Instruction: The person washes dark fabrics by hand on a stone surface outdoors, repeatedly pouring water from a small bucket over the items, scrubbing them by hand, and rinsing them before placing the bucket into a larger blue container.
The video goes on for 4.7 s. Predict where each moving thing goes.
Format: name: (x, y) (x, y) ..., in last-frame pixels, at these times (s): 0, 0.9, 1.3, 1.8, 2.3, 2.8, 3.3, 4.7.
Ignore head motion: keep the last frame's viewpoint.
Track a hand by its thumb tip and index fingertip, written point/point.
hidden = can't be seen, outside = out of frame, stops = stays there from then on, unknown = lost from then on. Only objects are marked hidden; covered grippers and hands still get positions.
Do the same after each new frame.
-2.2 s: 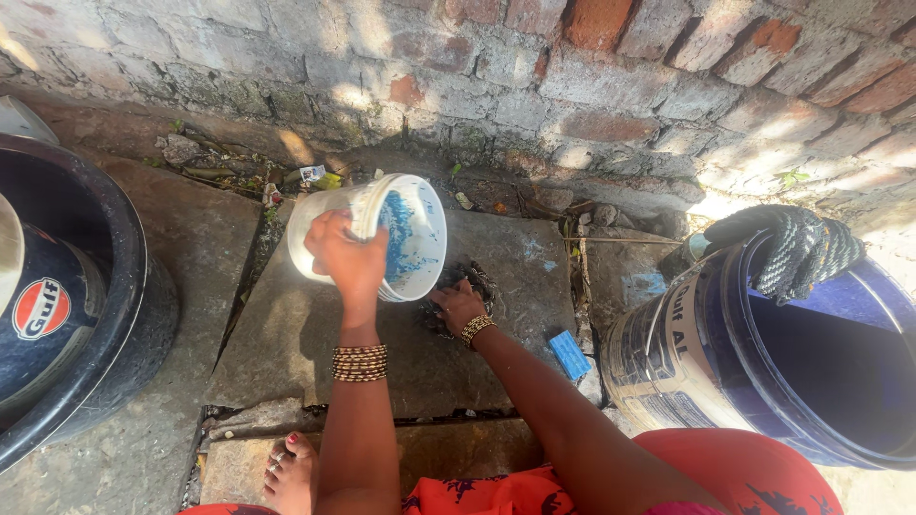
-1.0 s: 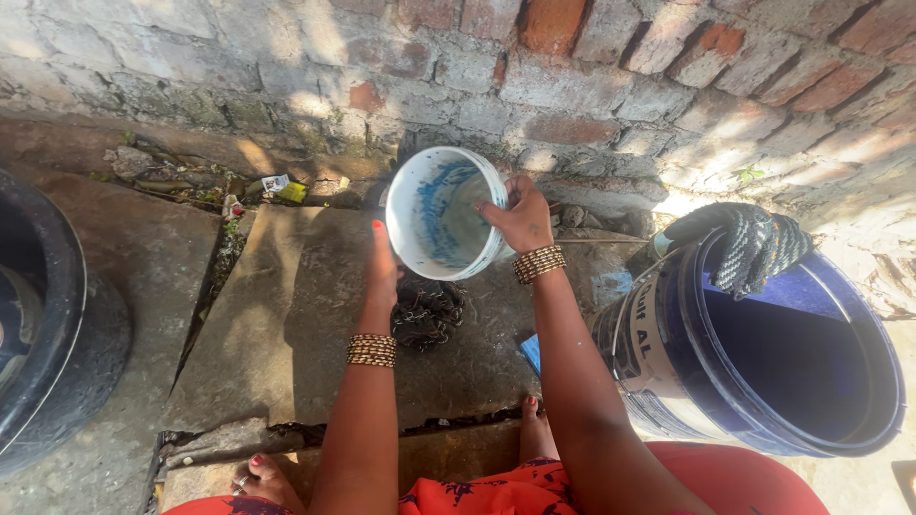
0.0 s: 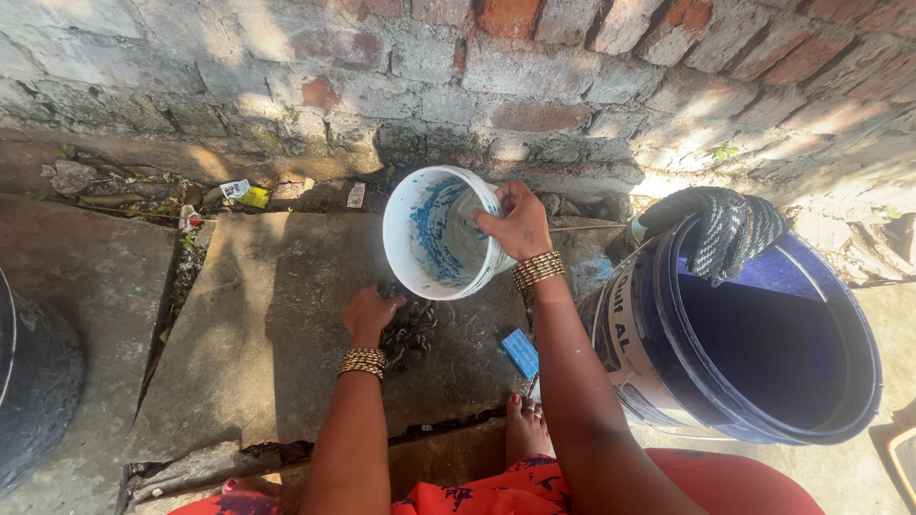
small white plastic bucket: (448, 233) (441, 248) (430, 258) (410, 242) (414, 214) (414, 229) (396, 252) (540, 237)
dark brown striped wet cloth: (399, 326) (365, 331) (357, 324) (357, 328) (365, 309) (344, 327) (334, 324) (358, 251)
left hand: (406, 298)/(382, 298) (404, 316)/(384, 284) (402, 341)/(382, 297) (389, 318)/(367, 298) (366, 261)/(358, 255) (361, 295)/(340, 276) (385, 340)/(355, 293) (355, 262)/(336, 251)
right hand: (475, 214)/(497, 204) (424, 237)/(447, 217) (416, 254)/(435, 228) (393, 259)/(413, 228) (451, 187)/(472, 179) (400, 217)/(428, 195) (408, 229)/(425, 213) (481, 251)/(502, 259)

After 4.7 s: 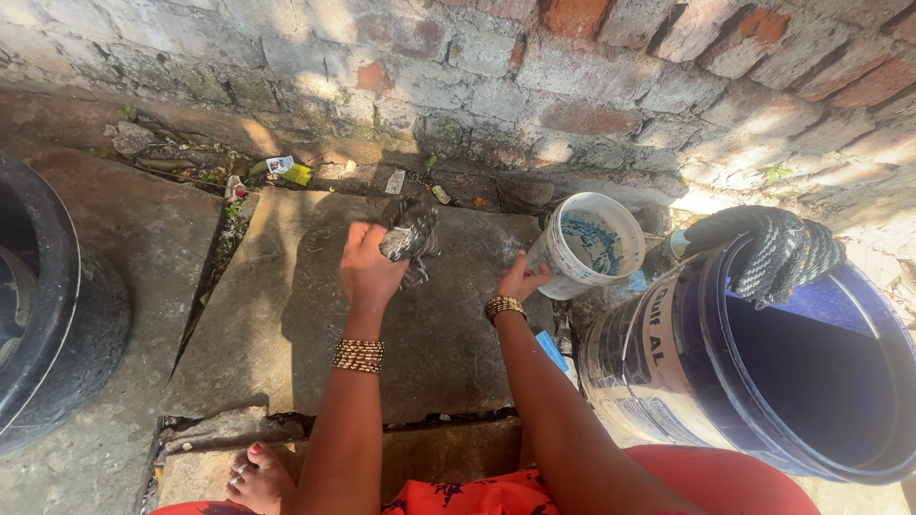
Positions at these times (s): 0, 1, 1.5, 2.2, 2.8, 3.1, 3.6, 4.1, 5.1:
dark brown striped wet cloth: (408, 237) (400, 303) (413, 282) (409, 303) (397, 267) (404, 300) (408, 317) (409, 300) (409, 320)
left hand: (405, 248)/(388, 235) (362, 293)/(326, 294) (416, 246)/(413, 251) (372, 276)/(344, 272) (373, 236)/(378, 239) (397, 295)/(390, 295) (371, 283)/(344, 285) (404, 259)/(395, 265) (404, 327)/(364, 301)
right hand: (523, 252)/(542, 262) (452, 280)/(473, 264) (428, 243)/(424, 241) (447, 268)/(469, 249) (407, 244)/(409, 232) (419, 299)/(417, 281) (440, 276)/(455, 268) (412, 265)/(416, 256) (436, 305)/(452, 270)

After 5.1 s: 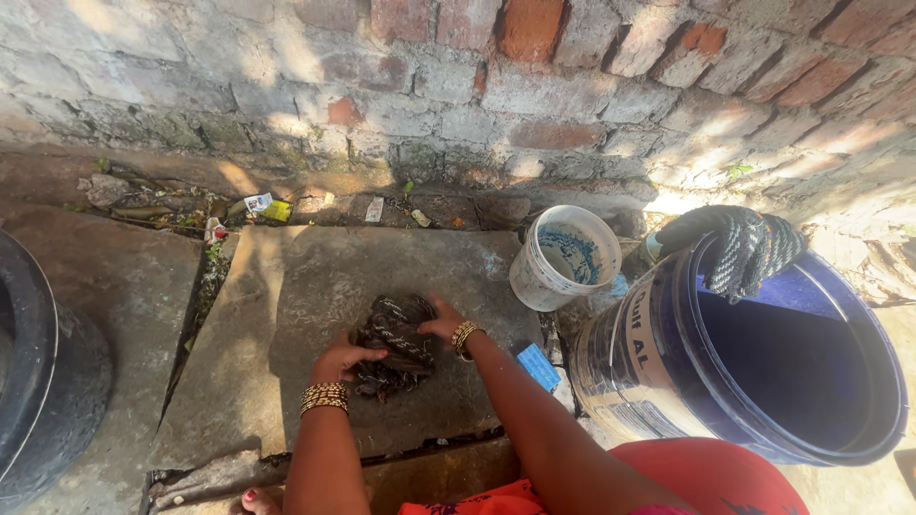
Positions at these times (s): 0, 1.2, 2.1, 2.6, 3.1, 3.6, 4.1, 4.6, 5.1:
dark brown striped wet cloth: (394, 346) (393, 337) (394, 342) (394, 342) (383, 270) (398, 345) (398, 347) (402, 280) (401, 355)
left hand: (389, 353)/(347, 331) (349, 336)/(334, 305) (380, 343)/(378, 319) (365, 310)/(362, 312) (360, 261)/(356, 241) (365, 326)/(366, 328) (360, 317)/(355, 328) (392, 254)/(382, 256) (380, 340)/(364, 345)
right hand: (420, 328)/(434, 291) (415, 300)/(414, 266) (405, 335)/(412, 310) (410, 314)/(424, 304) (402, 269)/(412, 243) (411, 338)/(414, 306) (426, 310)/(436, 310) (417, 257)/(425, 251) (406, 332)/(416, 320)

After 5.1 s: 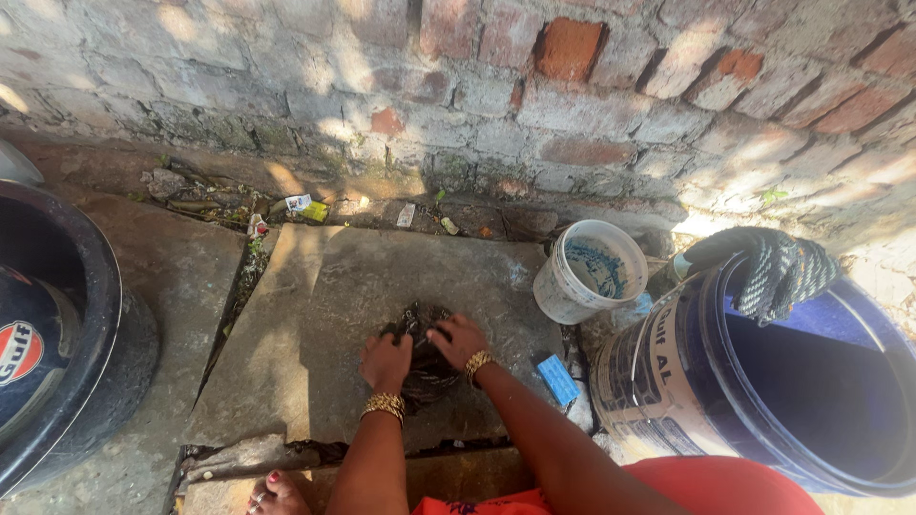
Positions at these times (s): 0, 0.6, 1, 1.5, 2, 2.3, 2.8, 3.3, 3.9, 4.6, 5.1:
dark brown striped wet cloth: (425, 356) (427, 359) (418, 314) (413, 353) (414, 343) (424, 353) (409, 310) (422, 344) (421, 287) (431, 352) (436, 343)
left hand: (406, 340)/(390, 344) (404, 314)/(400, 332) (417, 276)/(412, 286) (420, 360)/(411, 355) (402, 312)/(381, 313) (417, 303)/(401, 311) (414, 306)/(408, 301) (370, 308)/(333, 313) (399, 261)/(404, 265) (380, 324)/(374, 347) (425, 293)/(416, 304)
right hand: (431, 334)/(442, 323) (433, 318)/(445, 314) (428, 283)/(433, 279) (431, 367)/(430, 334) (441, 318)/(454, 313) (429, 312)/(431, 311) (422, 319)/(426, 297) (461, 304)/(474, 287) (442, 260)/(438, 255) (466, 300)/(474, 295) (441, 298)/(442, 298)

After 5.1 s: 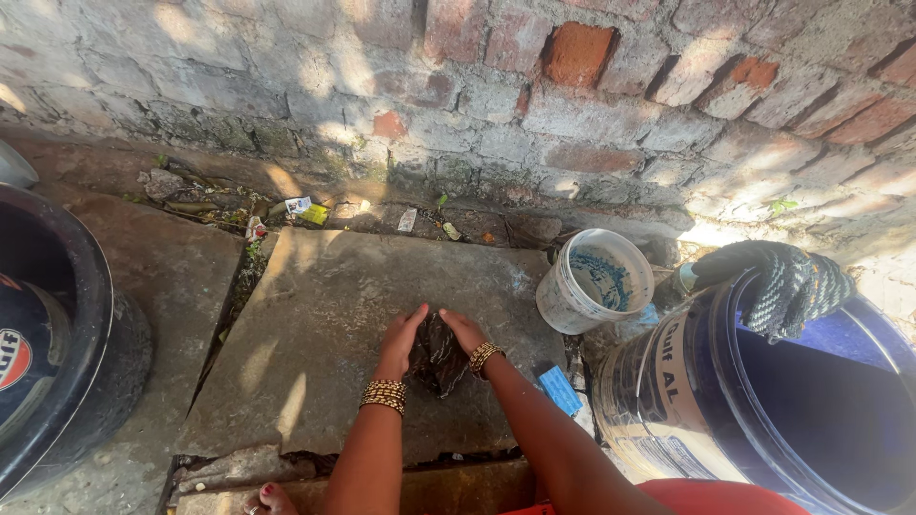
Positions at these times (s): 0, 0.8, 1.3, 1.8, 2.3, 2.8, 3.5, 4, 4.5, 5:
dark brown striped wet cloth: (437, 353) (433, 361) (431, 352) (425, 317) (424, 351) (422, 348) (423, 364) (421, 369) (424, 372) (425, 383)
left hand: (426, 303)/(417, 313) (432, 337)/(408, 326) (436, 371)/(403, 326) (426, 343)/(404, 293) (419, 391)/(399, 331) (418, 385)/(399, 329) (421, 403)/(395, 348) (422, 403)/(391, 350) (437, 420)/(394, 356) (423, 411)/(430, 351)
right hand: (442, 308)/(443, 307) (436, 329)/(445, 317) (437, 364)/(450, 318) (426, 344)/(431, 289) (431, 384)/(430, 330) (430, 384)/(433, 325) (442, 398)/(428, 338) (445, 405)/(428, 343) (436, 402)/(430, 341) (612, 296)/(596, 317)

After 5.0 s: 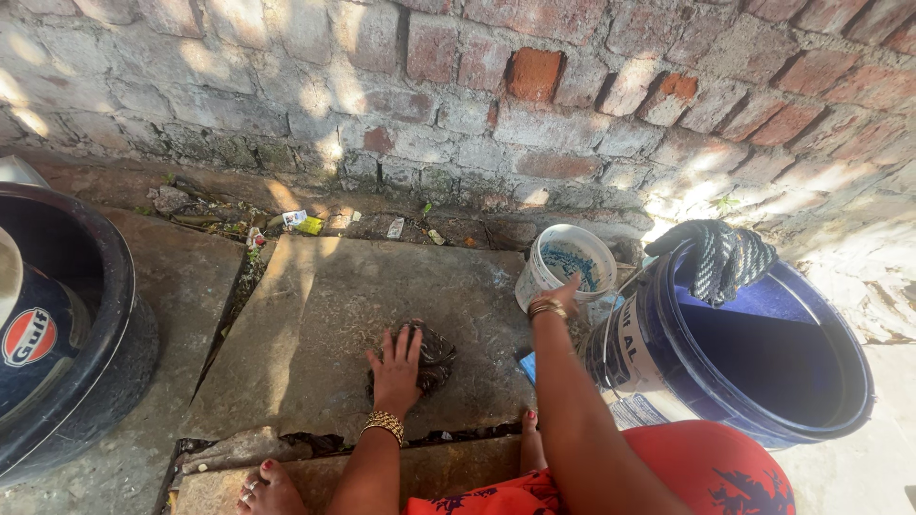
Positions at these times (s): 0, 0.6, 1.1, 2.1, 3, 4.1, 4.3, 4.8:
small white plastic bucket: (567, 270) (554, 269) (473, 237) (404, 207) (382, 211) (637, 174) (784, 225) (672, 322)
dark brown striped wet cloth: (414, 359) (411, 346) (403, 338) (402, 342) (402, 342) (396, 350) (385, 344) (385, 334)
left hand: (413, 385)/(417, 329) (427, 348)/(427, 321) (432, 332)/(409, 304) (370, 239)/(362, 233) (364, 279)/(345, 265) (429, 334)/(415, 318) (424, 359)/(410, 328) (424, 360)/(410, 325)
right hand: (578, 274)/(567, 296) (563, 253)/(562, 264) (460, 264)/(480, 232) (453, 233)/(448, 226) (387, 298)/(387, 296) (741, 117)/(727, 78) outside/(899, 139) (707, 320)/(709, 296)

